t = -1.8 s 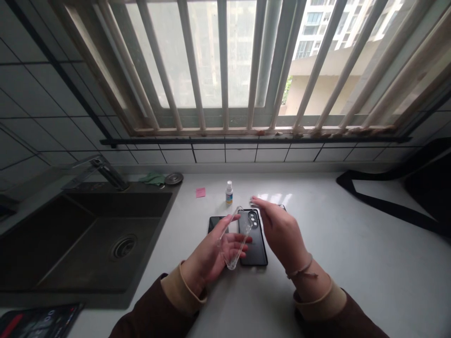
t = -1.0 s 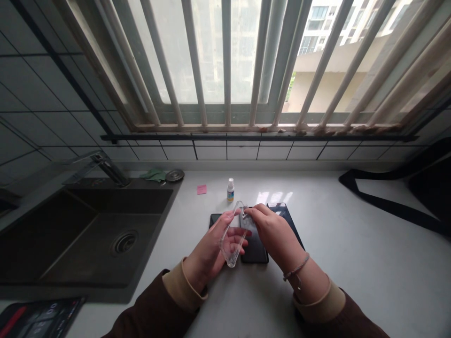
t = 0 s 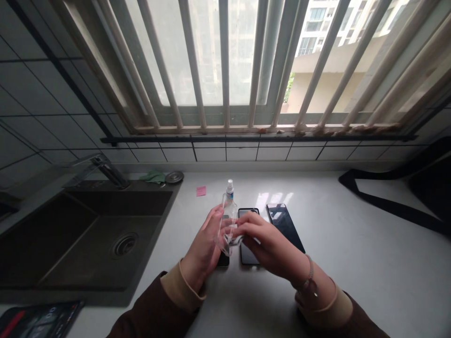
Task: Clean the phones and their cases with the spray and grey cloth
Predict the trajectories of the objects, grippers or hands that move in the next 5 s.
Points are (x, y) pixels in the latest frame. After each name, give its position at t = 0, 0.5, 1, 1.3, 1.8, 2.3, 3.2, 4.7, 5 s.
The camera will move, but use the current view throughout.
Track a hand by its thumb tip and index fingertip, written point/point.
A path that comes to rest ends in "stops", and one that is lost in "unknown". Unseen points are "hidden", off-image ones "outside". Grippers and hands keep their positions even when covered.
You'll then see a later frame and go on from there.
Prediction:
clear phone case: (228, 226) (237, 229) (232, 233) (223, 233) (226, 242) (234, 251) (217, 236) (205, 228) (214, 234)
grey cleaning cloth: (236, 236) (246, 223) (245, 224) (242, 224) (262, 204) (231, 225) (223, 260) (217, 245) (240, 225)
left hand: (224, 209)/(228, 205) (227, 212)/(230, 211) (220, 208)/(234, 204) (218, 207)/(233, 206) (219, 208)/(241, 215) (225, 213)/(245, 217) (205, 207)/(228, 210) (193, 206)/(212, 201) (202, 204)/(220, 206)
right hand: (243, 237)/(234, 243) (248, 213)/(243, 216) (247, 214)/(241, 215) (245, 215)/(240, 218) (264, 203)/(260, 202) (243, 229)/(231, 220) (236, 260)/(219, 264) (230, 254)/(210, 250) (248, 219)/(237, 219)

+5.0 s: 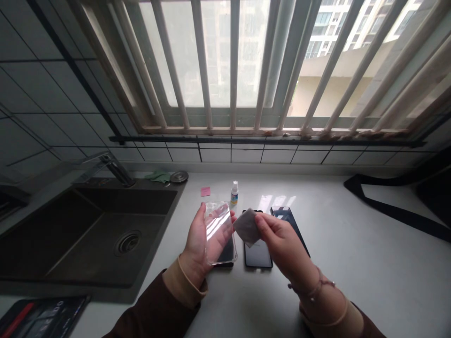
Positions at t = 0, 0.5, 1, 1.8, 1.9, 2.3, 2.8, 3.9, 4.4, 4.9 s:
clear phone case: (221, 234) (232, 258) (223, 235) (226, 235) (230, 241) (224, 232) (213, 223) (241, 255) (238, 245) (221, 225)
grey cleaning cloth: (247, 226) (237, 222) (215, 255) (264, 214) (264, 212) (238, 228) (241, 235) (259, 213) (241, 225) (225, 256)
left hand: (209, 204)/(227, 206) (231, 214)/(255, 222) (214, 208)/(234, 217) (218, 207)/(236, 211) (224, 209)/(241, 214) (211, 208)/(223, 206) (199, 199)/(213, 193) (242, 222)/(256, 232) (237, 214)/(244, 219) (218, 201)/(230, 210)
right hand: (255, 220)/(244, 220) (250, 229)/(237, 215) (226, 270)/(210, 264) (272, 206)/(262, 207) (271, 207)/(261, 206) (247, 236)/(234, 220) (247, 233)/(234, 227) (265, 212)/(255, 212) (254, 232)/(239, 224) (240, 263)/(224, 264)

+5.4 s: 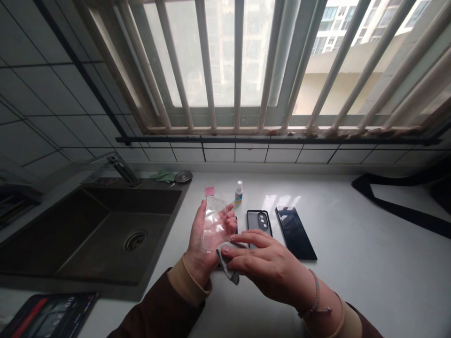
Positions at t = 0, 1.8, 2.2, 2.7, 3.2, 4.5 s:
clear phone case: (214, 225) (203, 214) (196, 233) (196, 238) hidden (195, 238)
grey cleaning cloth: (228, 260) (247, 236) (248, 235) (250, 235) (253, 228) (270, 212)
pink smartphone: (228, 244) (228, 244) (228, 244) (228, 244) (228, 244) (245, 246)
left hand: (211, 201)/(231, 206) (211, 197)/(198, 196) (209, 216)/(191, 215) (212, 220)/(196, 221) (226, 219)/(208, 201) (247, 226)/(258, 237)
right hand: (242, 264)/(229, 269) (251, 223)/(246, 227) (251, 222)/(247, 226) (252, 221)/(248, 226) (258, 215)/(254, 219) (280, 204)/(275, 207)

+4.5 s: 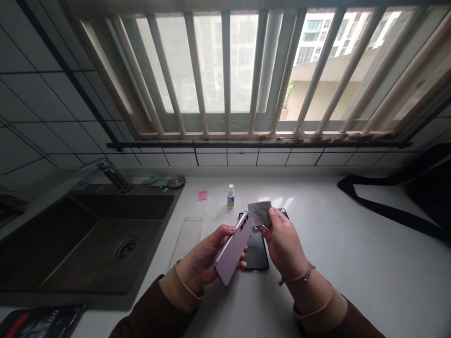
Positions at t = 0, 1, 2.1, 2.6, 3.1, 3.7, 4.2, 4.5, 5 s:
grey cleaning cloth: (259, 214) (235, 219) (219, 251) (216, 257) (274, 217) (248, 223) (242, 226) (239, 228) (238, 229)
pink smartphone: (234, 248) (232, 250) (226, 240) (223, 232) (231, 247) (237, 253) (235, 253) (234, 247) (234, 247)
left hand: (236, 228)/(248, 239) (237, 226)/(241, 230) (229, 218)/(232, 227) (226, 215)/(233, 223) (239, 231)/(244, 221) (246, 237)/(248, 234) (243, 233)/(248, 230) (239, 228)/(245, 226) (241, 233)/(247, 223)
right hand: (268, 206)/(264, 209) (246, 233)/(233, 217) (238, 265)/(216, 253) (236, 273)/(212, 262) (270, 207)/(264, 207) (254, 223)/(246, 214) (252, 229)/(239, 217) (249, 233)/(235, 223) (249, 237)/(235, 226)

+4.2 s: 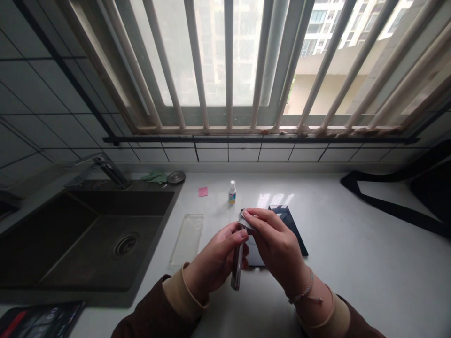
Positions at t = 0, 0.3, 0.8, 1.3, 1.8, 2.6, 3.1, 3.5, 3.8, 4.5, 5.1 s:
grey cleaning cloth: (246, 223) (242, 226) (242, 227) (242, 228) (245, 233) (249, 223) (251, 215) (255, 216) (254, 216) (242, 228) (241, 237)
pink smartphone: (238, 252) (237, 246) (237, 245) (237, 245) (239, 251) (234, 262) (230, 248) (229, 243) (229, 238) (220, 229) (213, 221)
left hand: (246, 231)/(251, 228) (242, 226)/(249, 224) (245, 231)/(250, 221) (245, 232)/(248, 220) (247, 237)/(252, 222) (254, 248)/(254, 245) (231, 224)/(252, 236) (227, 213)/(249, 217) (226, 214)/(247, 222) (214, 210)/(229, 207) (195, 205)/(218, 201)
right hand: (255, 227)/(242, 214) (253, 231)/(239, 221) (253, 235)/(239, 224) (254, 234)/(239, 224) (257, 237)/(241, 227) (260, 229)/(247, 218) (259, 220)/(245, 214) (260, 217)/(250, 211) (258, 217)/(249, 208) (250, 234)/(236, 224) (244, 234)/(232, 232)

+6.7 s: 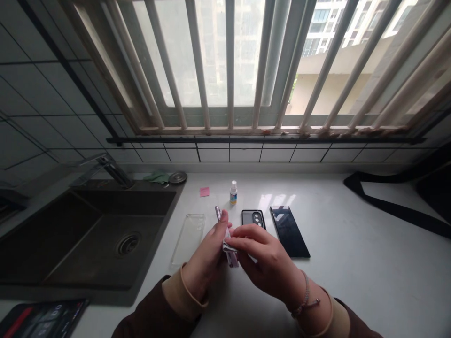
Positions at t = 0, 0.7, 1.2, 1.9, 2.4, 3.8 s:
grey cleaning cloth: (230, 250) (236, 262) (237, 240) (241, 258) (254, 215) (222, 245)
pink smartphone: hidden (223, 234) (235, 246) (221, 232) (240, 255) (227, 234)
right hand: (242, 251)/(225, 241) (244, 260)/(234, 265) (247, 241)/(233, 235) (247, 253)/(237, 259) (262, 219)/(252, 208) (233, 257)/(216, 252)

